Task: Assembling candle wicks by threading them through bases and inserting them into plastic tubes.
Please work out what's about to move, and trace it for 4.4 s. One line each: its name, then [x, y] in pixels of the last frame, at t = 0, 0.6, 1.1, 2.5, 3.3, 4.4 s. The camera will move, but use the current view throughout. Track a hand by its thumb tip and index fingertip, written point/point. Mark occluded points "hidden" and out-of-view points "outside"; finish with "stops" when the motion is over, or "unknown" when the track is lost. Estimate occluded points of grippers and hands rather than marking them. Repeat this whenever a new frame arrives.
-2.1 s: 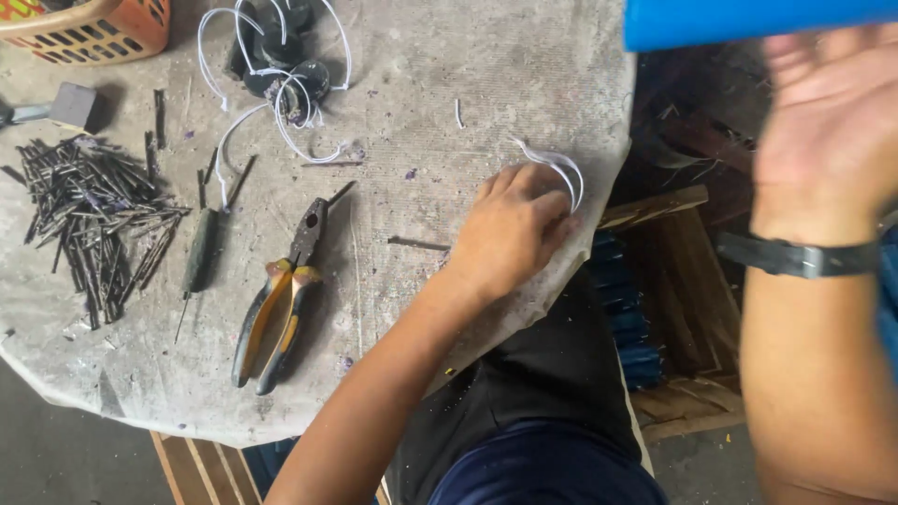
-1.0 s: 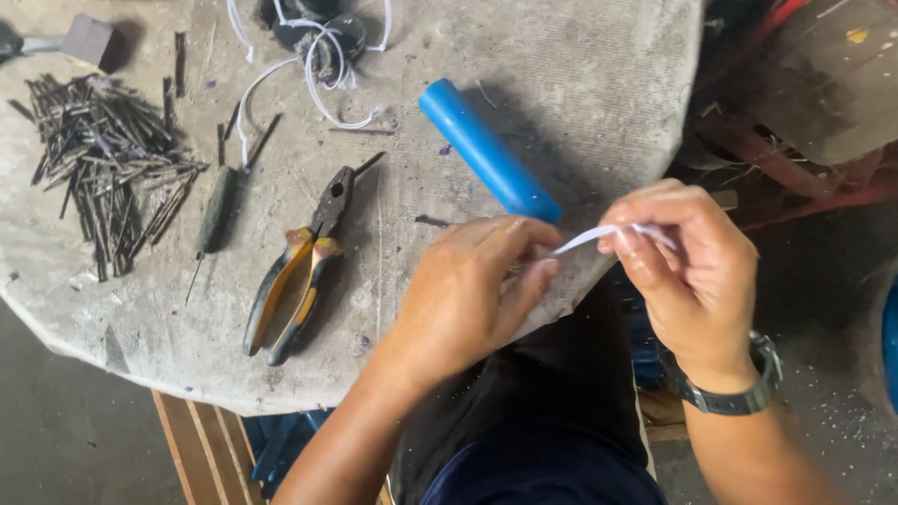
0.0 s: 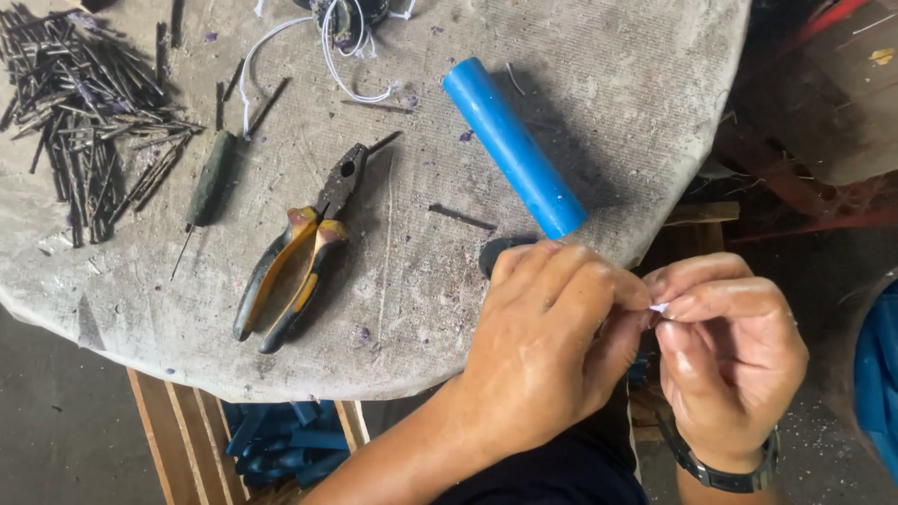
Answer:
black round base with white wick: [505, 257] [496, 257] [490, 260] [487, 263] stops
left hand: [638, 302]/[629, 308] [623, 317]/[614, 322] [603, 312]/[602, 321] [605, 331]/[607, 330] [601, 330]/[599, 325] [605, 339]/[600, 330]
right hand: [674, 319]/[685, 315] [670, 327]/[713, 323] [653, 320]/[662, 306] [649, 330]/[660, 327] stops

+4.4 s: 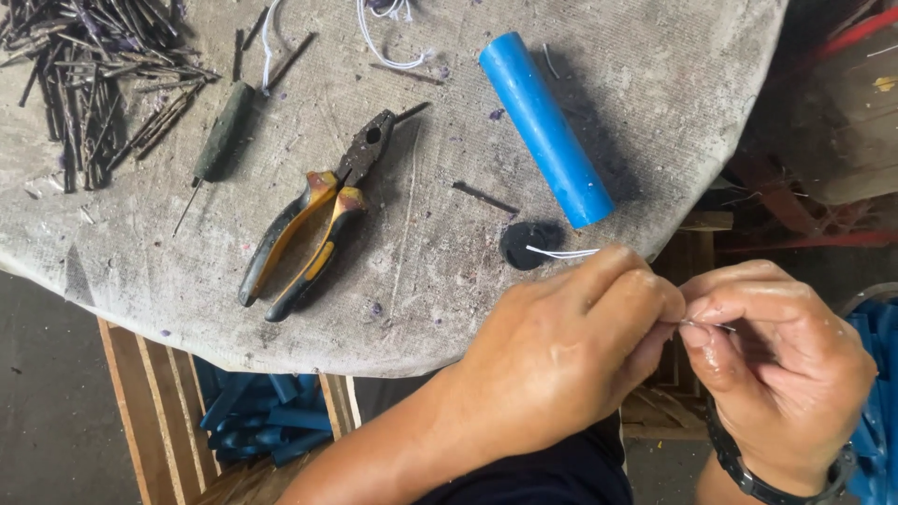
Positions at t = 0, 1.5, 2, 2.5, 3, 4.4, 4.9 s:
left hand: [663, 321]/[661, 311] [658, 321]/[658, 315] [668, 327]/[663, 323] [677, 327]/[695, 274] [661, 298]/[663, 290] [649, 293]/[654, 297] [673, 304]/[674, 299]
right hand: [690, 318]/[702, 311] [697, 323]/[721, 316] [698, 333]/[723, 327] [711, 323]/[732, 315] [682, 305]/[701, 304] [693, 316]/[708, 294] [713, 296]/[710, 292]

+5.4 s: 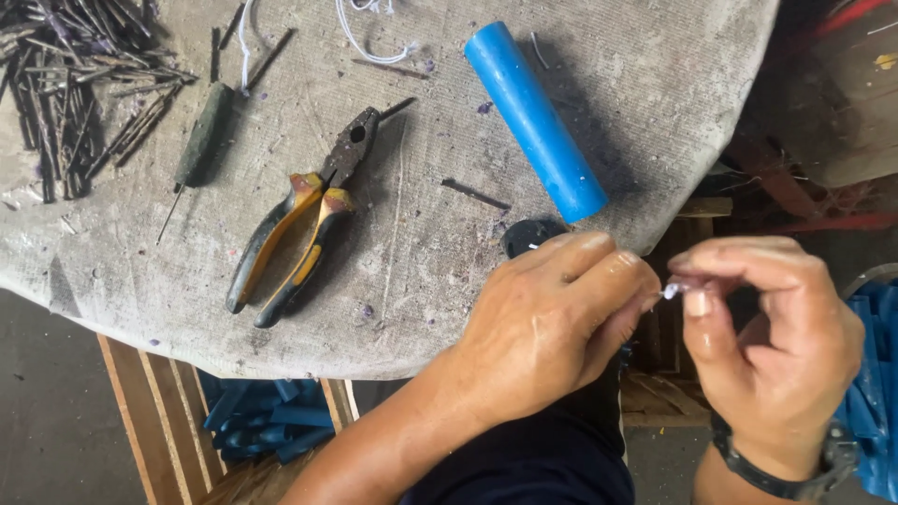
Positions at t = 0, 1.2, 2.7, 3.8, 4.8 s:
black round base with white wick: [532, 238] [536, 241] [541, 243] [655, 288] [663, 298]
left hand: [645, 294]/[638, 296] [630, 296]/[625, 299] [644, 302]/[652, 294] [651, 289]/[629, 284] [664, 300]/[637, 295]
right hand: [699, 283]/[706, 271] [678, 298]/[698, 287] [683, 286]/[686, 290] [669, 292]/[689, 285] [664, 309]/[685, 300]

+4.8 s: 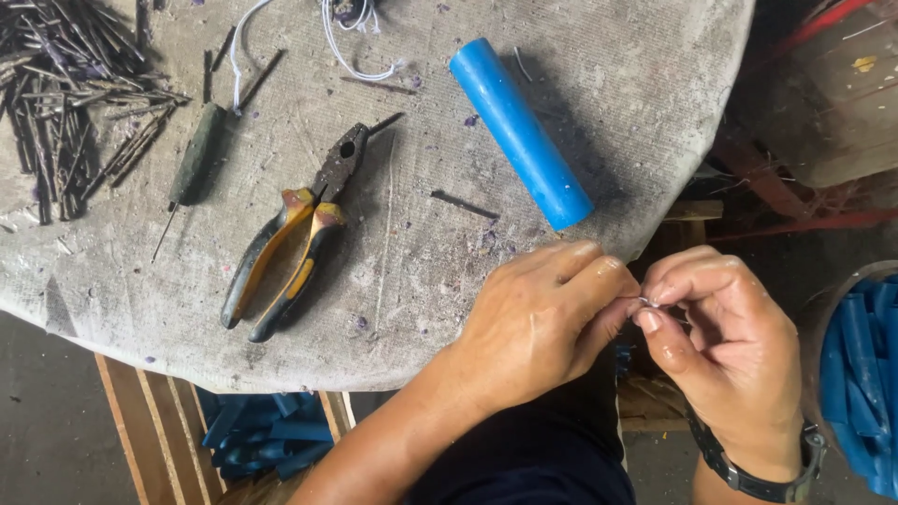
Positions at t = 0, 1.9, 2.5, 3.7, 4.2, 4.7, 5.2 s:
blue plastic tube: [521, 135] [521, 135] [521, 135] [635, 207] [641, 206] [647, 205] [705, 241]
black round base with white wick: [643, 300] [536, 305] [454, 246] hidden hidden [834, 107] [779, 230]
left hand: [640, 303]/[616, 298] [547, 306]/[532, 314] [459, 245]/[454, 198] unknown
right hand: [645, 312]/[664, 302] [889, 289]/[852, 252] [594, 199]/[603, 169] [613, 235]/[665, 163] [609, 241]/[653, 180] [606, 257]/[650, 194] [649, 261]/[720, 196]

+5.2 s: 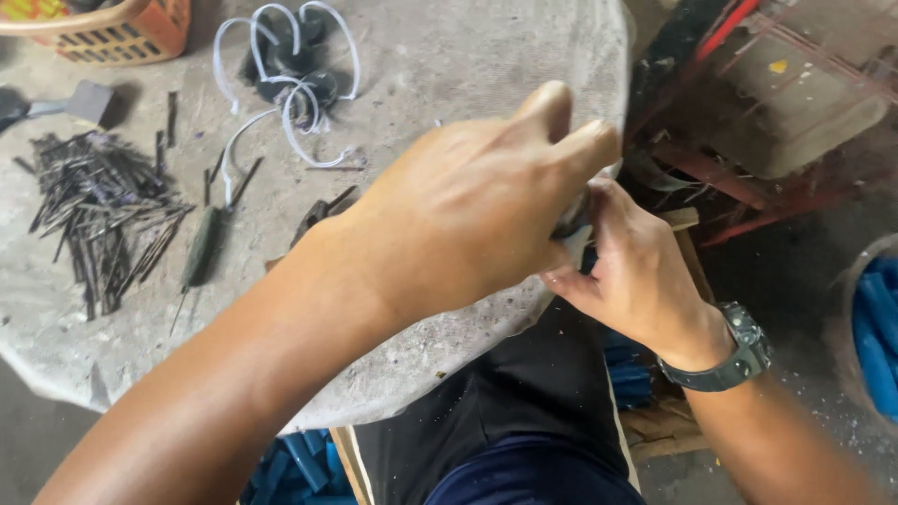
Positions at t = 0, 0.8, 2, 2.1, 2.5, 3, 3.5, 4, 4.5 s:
blue plastic tube: [572, 236] [558, 209] [539, 229] [533, 230] [548, 210] [512, 203] [663, 183] [676, 193] [651, 202]
black round base with white wick: [572, 213] [498, 292] [548, 222] [545, 216] [543, 199] [545, 200] [718, 127] [746, 128] [710, 135]
left hand: [557, 260]/[582, 167] [509, 307]/[526, 241] [541, 258]/[573, 171] [552, 257]/[566, 165] [546, 244]/[553, 155] [546, 238]/[555, 154] [539, 259]/[536, 207] [620, 283]/[626, 253] [577, 258]/[577, 259]
right hand: [533, 260]/[574, 199] [489, 303]/[518, 244] [535, 266]/[555, 191] [536, 263]/[554, 189] [533, 255]/[585, 158] [530, 249]/[548, 186] [733, 151]/[696, 138] [753, 164]/[712, 144] [725, 164]/[686, 143]

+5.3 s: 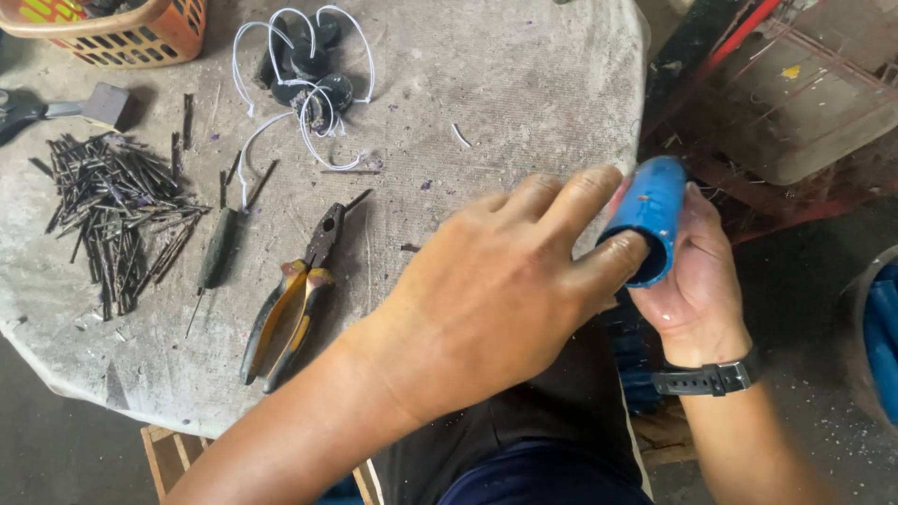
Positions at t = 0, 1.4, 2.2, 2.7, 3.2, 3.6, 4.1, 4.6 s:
blue plastic tube: [648, 219] hidden [589, 226] [593, 198] [577, 252] [583, 254] [571, 267] [582, 256]
black round base with white wick: [665, 163] hidden hidden hidden [488, 273] [493, 272] [491, 271] hidden
short thin dark stick: [413, 248] [413, 248] [413, 248] [413, 248] [413, 248] [413, 248] [443, 239] hidden
left hand: [598, 272]/[623, 245] [557, 183]/[541, 214] [568, 204]/[550, 213] [569, 223]/[556, 216] [243, 213]/[238, 212] [340, 229]/[350, 229] [403, 246]/[409, 248] [527, 270]/[513, 309]
right hand: [685, 182]/[646, 179] [578, 237]/[577, 199] [572, 256]/[588, 207] [575, 234]/[576, 227] [635, 273]/[641, 245] [643, 281]/[647, 249] [637, 305]/[625, 278] [625, 298]/[600, 295]

